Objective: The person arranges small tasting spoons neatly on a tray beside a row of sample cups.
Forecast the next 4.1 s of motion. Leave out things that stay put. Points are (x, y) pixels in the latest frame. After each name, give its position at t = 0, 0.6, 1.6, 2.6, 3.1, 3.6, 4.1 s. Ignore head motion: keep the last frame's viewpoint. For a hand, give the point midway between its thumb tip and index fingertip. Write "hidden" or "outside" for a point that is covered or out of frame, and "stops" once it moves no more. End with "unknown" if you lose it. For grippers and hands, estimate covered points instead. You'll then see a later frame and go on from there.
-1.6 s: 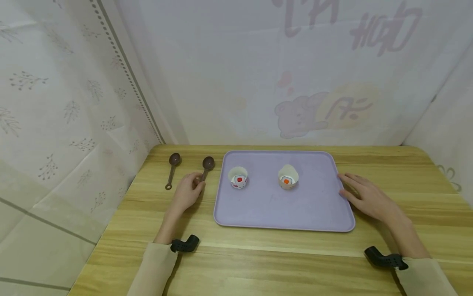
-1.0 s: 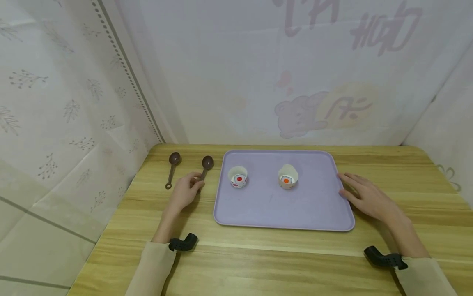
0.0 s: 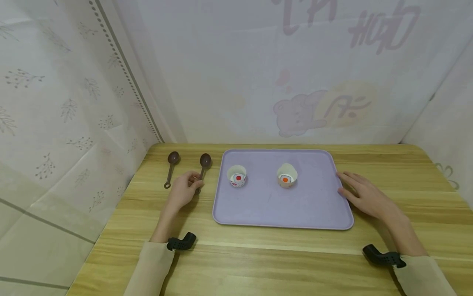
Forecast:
dark brown spoon: (204, 169) (203, 167) (206, 163) (210, 162) (213, 160) (215, 160) (218, 159)
left hand: (194, 180) (195, 178) (199, 174) (204, 173) (207, 173) (209, 172) (212, 171)

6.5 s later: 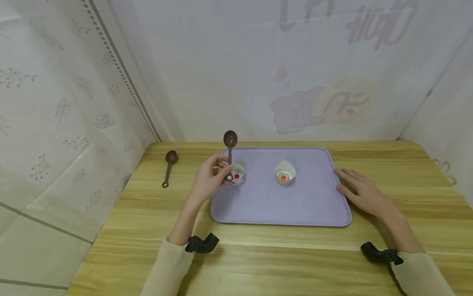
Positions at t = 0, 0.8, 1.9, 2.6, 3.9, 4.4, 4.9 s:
dark brown spoon: (230, 152) (234, 151) (241, 149) (247, 151) (253, 158) (256, 160) (257, 162)
left hand: (225, 165) (229, 163) (237, 162) (242, 163) (248, 169) (250, 172) (251, 175)

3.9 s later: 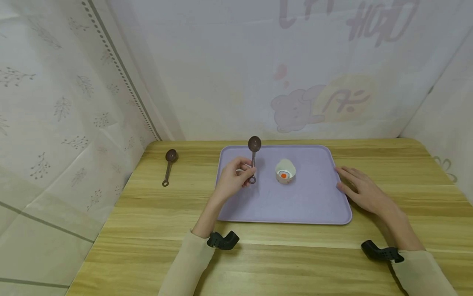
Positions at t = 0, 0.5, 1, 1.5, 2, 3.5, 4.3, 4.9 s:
dark brown spoon: (253, 156) (256, 159) (257, 161) (259, 163) (260, 164) (262, 172) stops
left hand: (249, 168) (250, 170) (251, 173) (253, 175) (254, 177) (256, 183) stops

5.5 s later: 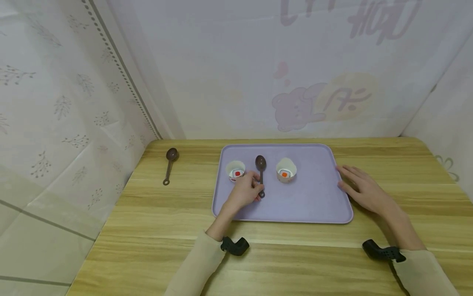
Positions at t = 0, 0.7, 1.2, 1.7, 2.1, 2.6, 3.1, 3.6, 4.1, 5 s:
left hand: (257, 184) (256, 185) (255, 184) (255, 183) (255, 183) (256, 183) (255, 182) (255, 180) (255, 178) (258, 173)

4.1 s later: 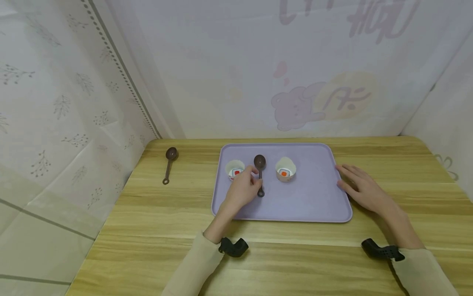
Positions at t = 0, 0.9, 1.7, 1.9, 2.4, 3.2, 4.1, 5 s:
left hand: (255, 177) (257, 172) (253, 167) (251, 166) (247, 164) (235, 160) (225, 156) (211, 151)

